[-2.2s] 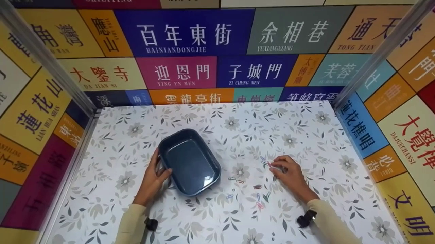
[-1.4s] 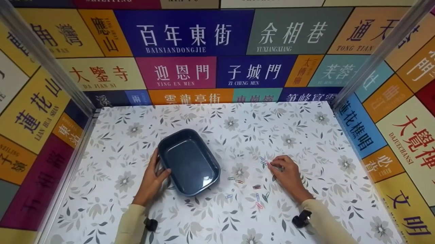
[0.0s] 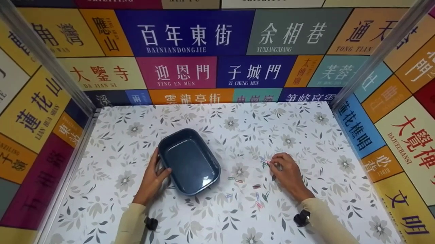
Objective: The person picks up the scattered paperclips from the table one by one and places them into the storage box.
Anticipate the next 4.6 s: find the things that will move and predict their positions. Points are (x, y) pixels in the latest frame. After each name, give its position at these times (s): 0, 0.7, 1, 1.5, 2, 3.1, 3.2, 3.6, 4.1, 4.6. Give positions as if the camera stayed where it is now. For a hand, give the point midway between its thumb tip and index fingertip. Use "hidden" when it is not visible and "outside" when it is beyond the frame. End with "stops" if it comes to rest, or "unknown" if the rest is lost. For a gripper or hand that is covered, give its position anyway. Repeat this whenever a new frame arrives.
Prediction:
pink paperclip: (267, 163) (261, 162) (256, 162) (247, 163) (239, 164) (215, 173) (212, 173) (206, 175) (200, 174) (194, 175)
right hand: (274, 161) (267, 161) (263, 162) (254, 162) (245, 162) (221, 169) (219, 170) (213, 172) (207, 172) (202, 172)

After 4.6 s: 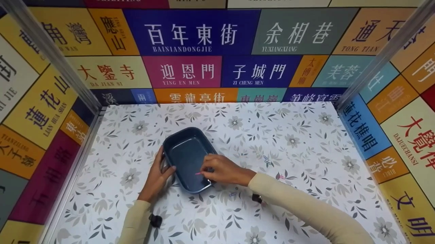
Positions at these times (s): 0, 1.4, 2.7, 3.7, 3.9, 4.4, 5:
pink paperclip: (198, 174) (185, 168) (180, 164) stops
right hand: (206, 170) (193, 164) (187, 159) (187, 159) (188, 160) (195, 157) (210, 155)

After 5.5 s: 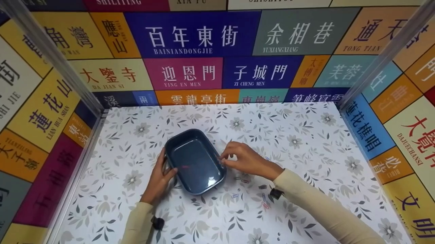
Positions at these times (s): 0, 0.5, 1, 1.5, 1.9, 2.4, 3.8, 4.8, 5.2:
right hand: (225, 158) (240, 160) (253, 161) (264, 164) (272, 166) (276, 164) stops

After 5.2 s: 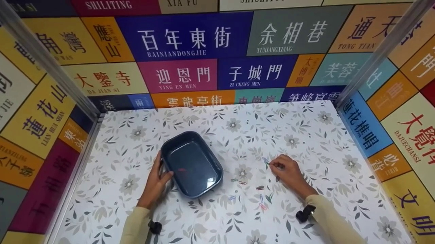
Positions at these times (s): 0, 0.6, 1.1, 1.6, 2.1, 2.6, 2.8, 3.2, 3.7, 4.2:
green paperclip: (267, 163) (264, 161) (257, 161) (250, 163) (242, 164) (234, 166) (230, 167) (222, 168) (216, 171) (211, 172)
right hand: (273, 162) (270, 160) (264, 160) (257, 161) (249, 163) (241, 164) (237, 165) (229, 166) (223, 168) (218, 169)

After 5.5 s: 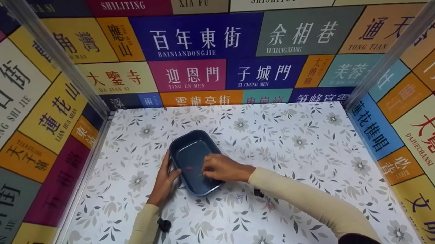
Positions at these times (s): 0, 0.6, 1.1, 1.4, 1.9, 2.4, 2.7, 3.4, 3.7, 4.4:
right hand: (208, 171) (204, 175) (205, 181) (204, 182) (207, 181) (217, 175) (227, 171) (252, 163) (264, 160) (275, 164)

